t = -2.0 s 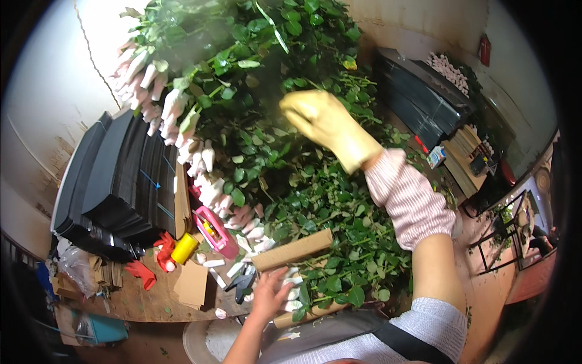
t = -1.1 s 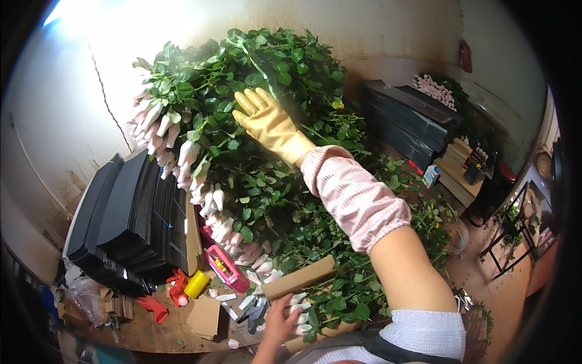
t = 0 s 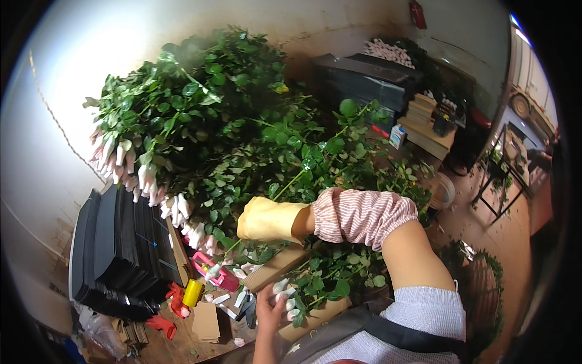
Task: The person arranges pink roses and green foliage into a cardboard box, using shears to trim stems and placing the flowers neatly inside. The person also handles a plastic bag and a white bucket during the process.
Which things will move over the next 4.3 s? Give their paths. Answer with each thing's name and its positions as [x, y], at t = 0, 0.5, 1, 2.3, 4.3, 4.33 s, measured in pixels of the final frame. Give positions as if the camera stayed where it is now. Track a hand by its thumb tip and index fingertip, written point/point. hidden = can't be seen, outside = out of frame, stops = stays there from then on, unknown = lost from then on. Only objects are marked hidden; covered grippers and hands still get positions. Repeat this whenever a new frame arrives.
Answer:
pink rose with leafy stem: [277, 196] [312, 274] [287, 282] [290, 277] [277, 282] [277, 282]
bunch of white net sleeves: hidden hidden hidden [287, 295] [256, 333] [263, 331]
left hand: [285, 297]/[273, 285] [289, 297]/[277, 288] [291, 295]/[281, 291] [271, 305]/[267, 303] [264, 323]/[259, 325] [271, 321]/[265, 324]
right hand: [258, 233]/[257, 231] [333, 263]/[329, 262] [293, 284]/[292, 269] [300, 277]/[304, 270] [298, 290]/[294, 276] [298, 292]/[292, 279]

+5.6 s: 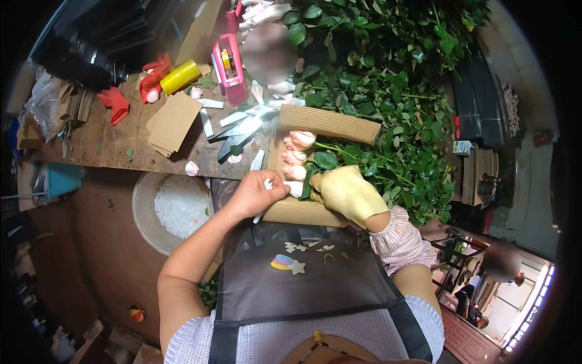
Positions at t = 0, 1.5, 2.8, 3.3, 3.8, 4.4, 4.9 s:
pair of pink roses: [302, 182] [345, 179] [376, 194] [357, 198] [356, 196] [348, 199] [338, 201]
bunch of white net sleeves: [267, 187] hidden [316, 191] [328, 201] [329, 206] [331, 212] [326, 214]
left hand: [290, 189]/[281, 193] [332, 184]/[325, 170] [336, 204]/[341, 154] [350, 180]/[356, 177] [341, 194]/[349, 179] [345, 189]/[347, 175] [339, 204]/[341, 188]
right hand: [316, 192]/[320, 189] [339, 188]/[344, 162] [360, 198]/[364, 181] [350, 204]/[359, 187] [345, 201]/[353, 174] [346, 205]/[358, 187] [344, 203]/[349, 189]

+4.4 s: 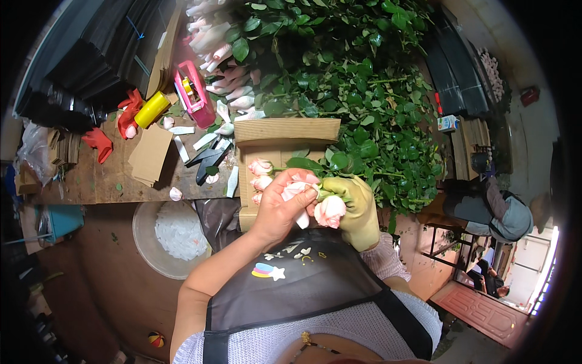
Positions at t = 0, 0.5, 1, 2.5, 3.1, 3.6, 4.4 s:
pair of pink roses: [318, 200] [310, 205] [330, 170] [265, 197] stops
bunch of white net sleeves: [300, 217] [295, 220] [289, 223] hidden hidden hidden hidden
left hand: [312, 191]/[311, 177] [310, 207]/[308, 191] [296, 218]/[287, 218] [253, 197]/[252, 158] [265, 205]/[246, 151] [269, 210]/[252, 156] [272, 183]/[264, 167]
right hand: [318, 207]/[326, 187] [316, 205]/[317, 191] [332, 169]/[325, 149] [290, 202]/[289, 201] [290, 206]/[290, 200] [286, 186]/[284, 184] [286, 176]/[288, 175]

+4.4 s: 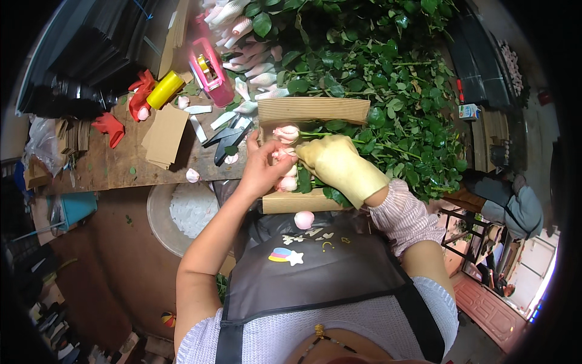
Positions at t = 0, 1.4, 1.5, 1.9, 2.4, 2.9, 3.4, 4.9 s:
pink rose with leafy stem: [305, 135] [303, 145] [297, 145] [308, 141] [302, 142] [297, 143] stops
left hand: [294, 164]/[285, 147] [278, 152]/[271, 143] [275, 152]/[268, 143] [282, 152]/[274, 141] [281, 152]/[273, 142] [283, 152]/[274, 144] [284, 150]/[274, 139] [289, 146]/[279, 134]
right hand: [309, 158]/[310, 156] [306, 182]/[308, 149] [296, 200]/[297, 178] [293, 201]/[296, 181] [295, 200]/[288, 175] [296, 202]/[292, 174] [298, 201]/[296, 176] outside

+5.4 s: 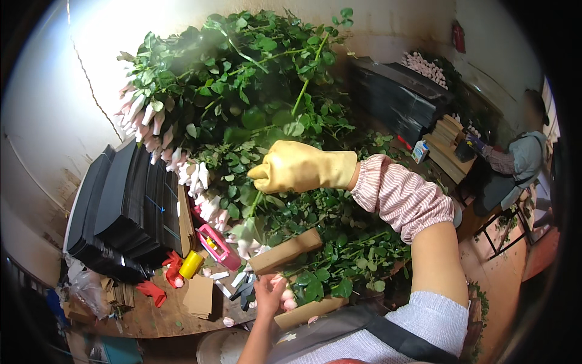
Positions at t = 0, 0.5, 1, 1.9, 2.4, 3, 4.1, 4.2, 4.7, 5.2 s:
pink rose with long leafy stem: [276, 162] [275, 162] [316, 66] [332, 58] [444, 127] [456, 114] [482, 99] [446, 146] [309, 252] [304, 256]
white net bud sleeve: [245, 244] [248, 248] [285, 98] [323, 79] [497, 211] hidden [477, 70] [421, 151] [285, 264] [236, 308]
left hand: [285, 282]/[276, 276] [290, 278]/[281, 274] [293, 275]/[282, 270] [253, 299]/[244, 287] [203, 172]/[189, 156] [203, 141]/[188, 125] [273, 236]/[269, 231] [293, 243]/[290, 222] [266, 275]/[267, 274] [224, 316]/[224, 315]
right hand: [266, 187]/[273, 177] [277, 181]/[268, 179] [321, 59]/[313, 58] [341, 50]/[326, 45] [461, 133]/[456, 109] [500, 129]/[497, 113] [483, 106]/[474, 96] [458, 157]/[446, 147] [337, 253]/[328, 240] [330, 250]/[319, 246]

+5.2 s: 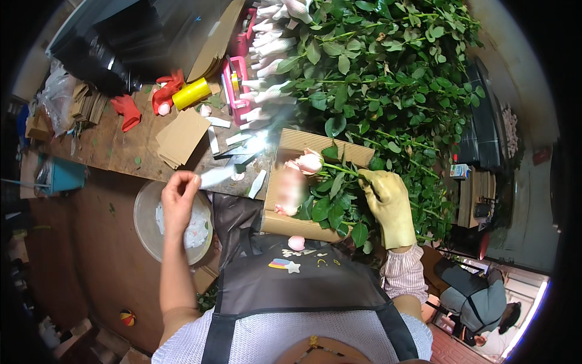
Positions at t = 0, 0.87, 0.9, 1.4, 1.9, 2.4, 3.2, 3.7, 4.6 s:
pink rose with long leafy stem: [346, 170] [315, 166] [315, 166] [305, 167] [302, 164] [298, 165] [314, 166] [314, 166] hidden
small cardboard square: [183, 136] [183, 136] [183, 136] [183, 136] [183, 136] [183, 136] [184, 134] [308, 194] [300, 185]
corrugated cardboard wrapper: [314, 187] [314, 187] [314, 187] [314, 187] [314, 187] [314, 187] [314, 187] [314, 187] [314, 211]
left hand: [198, 180]/[197, 179] [295, 182]/[282, 154] [295, 182]/[281, 154] [295, 180]/[291, 162] [296, 181]/[289, 169] [294, 180]/[285, 169] [167, 136]/[163, 134] [261, 176]/[261, 167] [289, 209]/[301, 161]
right hand: [367, 183]/[364, 171] [318, 184]/[321, 171] [317, 182]/[320, 169] [310, 182]/[307, 173] [307, 172]/[309, 169] [306, 176]/[307, 169] [333, 198]/[334, 178] [318, 185]/[318, 194] [318, 255]/[313, 239]

